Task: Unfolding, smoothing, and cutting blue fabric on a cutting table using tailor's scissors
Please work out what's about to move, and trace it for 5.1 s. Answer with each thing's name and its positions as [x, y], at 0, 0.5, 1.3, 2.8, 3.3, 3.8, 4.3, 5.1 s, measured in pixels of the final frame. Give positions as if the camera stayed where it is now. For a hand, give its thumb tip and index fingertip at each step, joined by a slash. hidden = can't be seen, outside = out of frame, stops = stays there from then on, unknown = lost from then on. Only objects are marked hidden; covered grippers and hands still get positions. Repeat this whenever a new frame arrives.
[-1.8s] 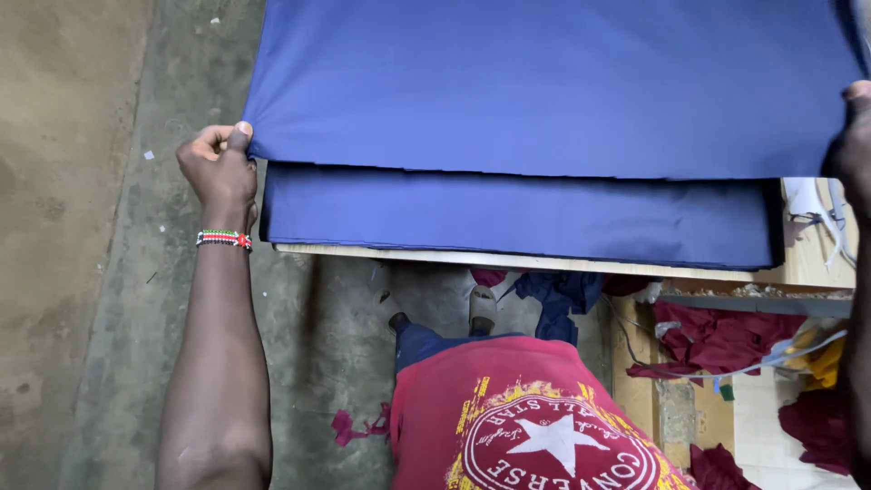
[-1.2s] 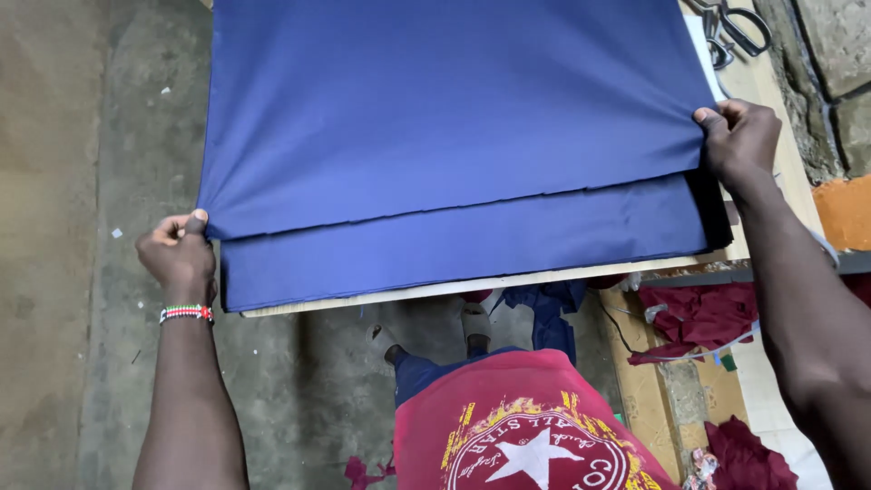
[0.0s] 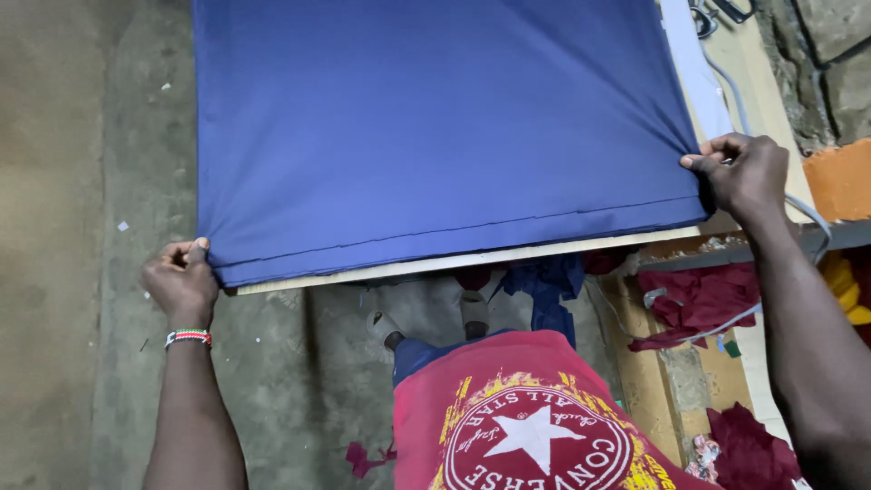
blue fabric sheet: [438, 116] [448, 125] [446, 127] [447, 128] [444, 133] [445, 131] [441, 122] [444, 124]
left hand: [201, 240]/[202, 248] [204, 254]/[209, 264] [204, 258]/[210, 267] [208, 259]/[211, 277] [208, 275]/[204, 219] [250, 260]/[254, 234] [314, 167]/[247, 149] [315, 171]/[288, 139]
right hand: [681, 158]/[698, 154] [687, 171]/[708, 173] [689, 176]/[711, 178] [692, 180]/[714, 185] [687, 181]/[710, 185] [690, 186]/[710, 186] [692, 185]/[714, 188] [697, 191]/[720, 189]

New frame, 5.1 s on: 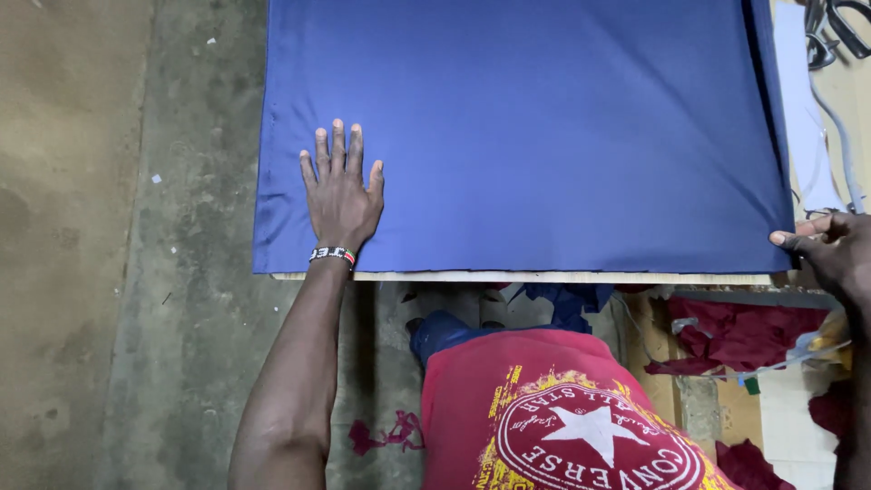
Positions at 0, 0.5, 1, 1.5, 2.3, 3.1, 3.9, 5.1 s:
left hand: [379, 164]/[356, 126] [388, 164]/[357, 125] [389, 163]/[358, 124] [387, 164]/[358, 126] [380, 159]/[362, 138] [453, 200]/[411, 157] [371, 184]/[346, 153] [438, 183]/[404, 136]
right hand: [773, 230]/[799, 233] [775, 252]/[808, 226] [660, 180]/[697, 136] [658, 188]/[701, 147] [659, 187]/[703, 147] [659, 195]/[702, 153] [400, 189]/[411, 143] [545, 170]/[568, 125]

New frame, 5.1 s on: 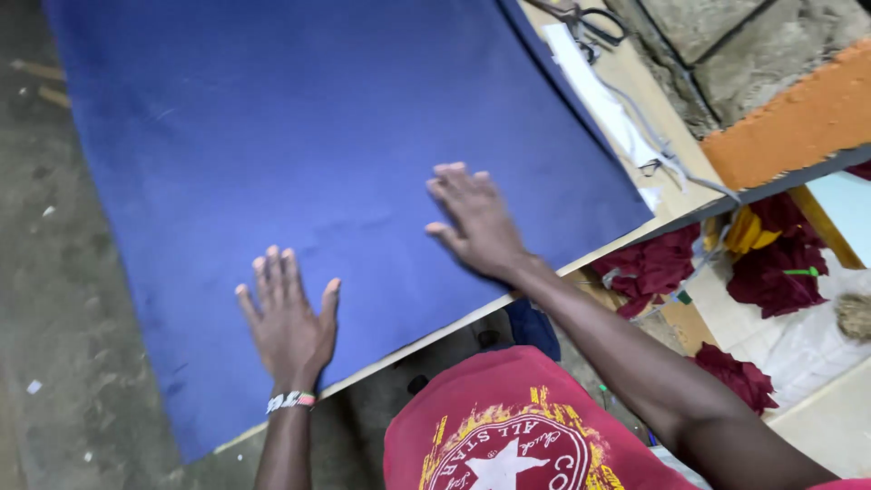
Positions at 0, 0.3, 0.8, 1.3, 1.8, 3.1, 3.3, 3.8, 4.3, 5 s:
blue fabric sheet: hidden hidden hidden hidden hidden outside outside [15, 373] [80, 374] outside
left hand: [340, 283]/[288, 254] [338, 284]/[292, 253] [578, 111]/[534, 73] [599, 94]/[559, 64] [590, 81]/[558, 59] outside outside outside outside outside
right hand: [428, 230]/[430, 185] [569, 200]/[584, 157] [576, 203]/[592, 157] [537, 84]/[534, 69] [472, 18]/outside [303, 98]/[301, 63] outside outside/[20, 403] outside outside

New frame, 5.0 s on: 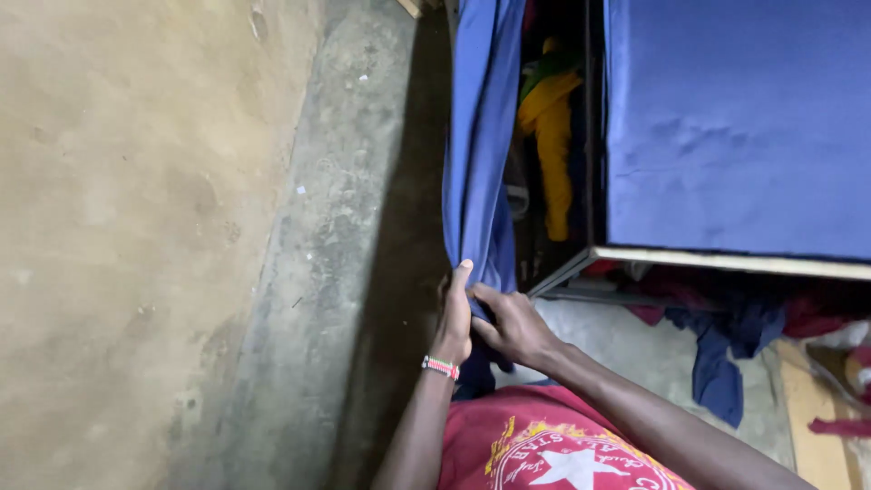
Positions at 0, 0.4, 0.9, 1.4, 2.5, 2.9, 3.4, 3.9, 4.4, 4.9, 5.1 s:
blue fabric sheet: [479, 143] [473, 156] [479, 134] [483, 159] [491, 179] [479, 211] [485, 205] [466, 206] [478, 210] [464, 210] [468, 201]
left hand: [469, 264]/[469, 267] [469, 286]/[465, 283] [471, 275]/[471, 294] [398, 256]/[402, 249] [486, 202]/[482, 215] [451, 241]/[436, 227] [408, 316]/[409, 325] [448, 332]/[445, 347] [457, 333]/[459, 345] [412, 312]/[416, 312] [453, 311]/[447, 320]
right hand: [470, 314]/[465, 299] [449, 326]/[463, 319] [478, 244]/[475, 263] [538, 226]/[532, 248] [571, 329]/[558, 312] [631, 312]/[618, 310] [565, 296]/[556, 299] [478, 326]/[475, 330] [480, 328]/[479, 325] [494, 325]/[498, 321] [480, 323]/[490, 317]

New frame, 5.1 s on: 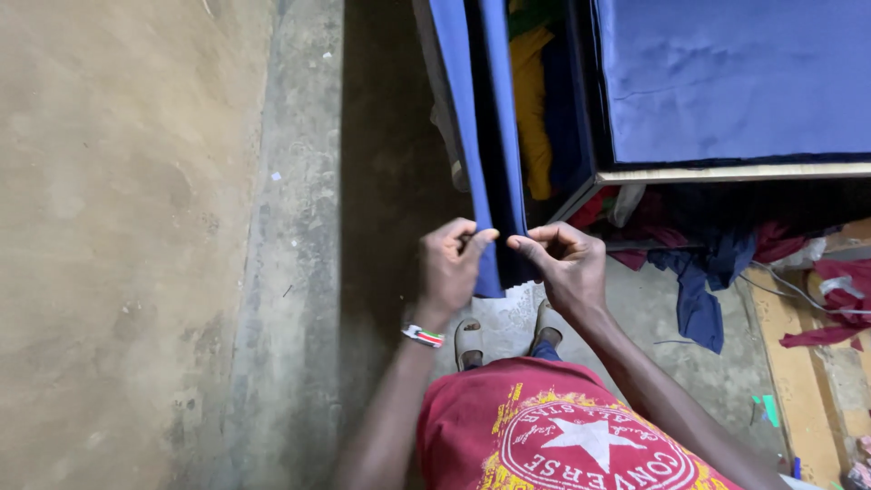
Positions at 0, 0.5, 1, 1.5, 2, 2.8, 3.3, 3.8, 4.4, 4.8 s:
blue fabric sheet: [483, 129] [480, 115] [475, 113] [475, 112] [476, 108] [472, 82] [481, 82] [500, 84] [497, 84] [511, 28]
left hand: [490, 228]/[484, 239] [501, 224]/[500, 237] [479, 221]/[493, 237] [494, 223]/[498, 235] [489, 223]/[493, 244] [508, 201]/[500, 219] [506, 184]/[497, 198] [536, 183]/[525, 204] [533, 186]/[523, 209] [604, 59]/[569, 109]
right hand: [516, 238]/[524, 232] [505, 251]/[511, 245] [500, 246]/[503, 247] [503, 245]/[505, 234] [502, 244]/[499, 234] [512, 195]/[501, 195] [512, 171]/[500, 173] [520, 228]/[538, 234] [529, 238]/[533, 256] [523, 213]/[519, 231]

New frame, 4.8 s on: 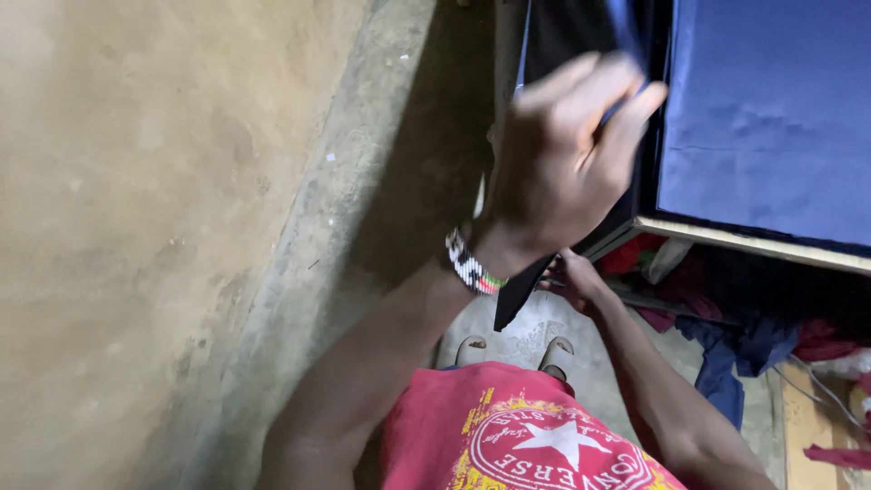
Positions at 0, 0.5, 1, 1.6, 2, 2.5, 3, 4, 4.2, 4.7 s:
blue fabric sheet: [578, 41] [582, 146] [517, 88] [457, 62] [730, 104] outside outside outside outside outside
left hand: [657, 82]/[616, 126] [183, 234]/[242, 193] outside [194, 178]/[178, 194] [401, 180]/[392, 185] [593, 167]/[595, 176] [619, 165]/[626, 161] [615, 173]/[617, 179] [611, 174]/[610, 179] [636, 177]/[636, 182]
right hand: [557, 240]/[548, 256] [520, 235]/[507, 236] [503, 210]/[502, 215] [799, 157]/[791, 198] outside outside outside outside stops

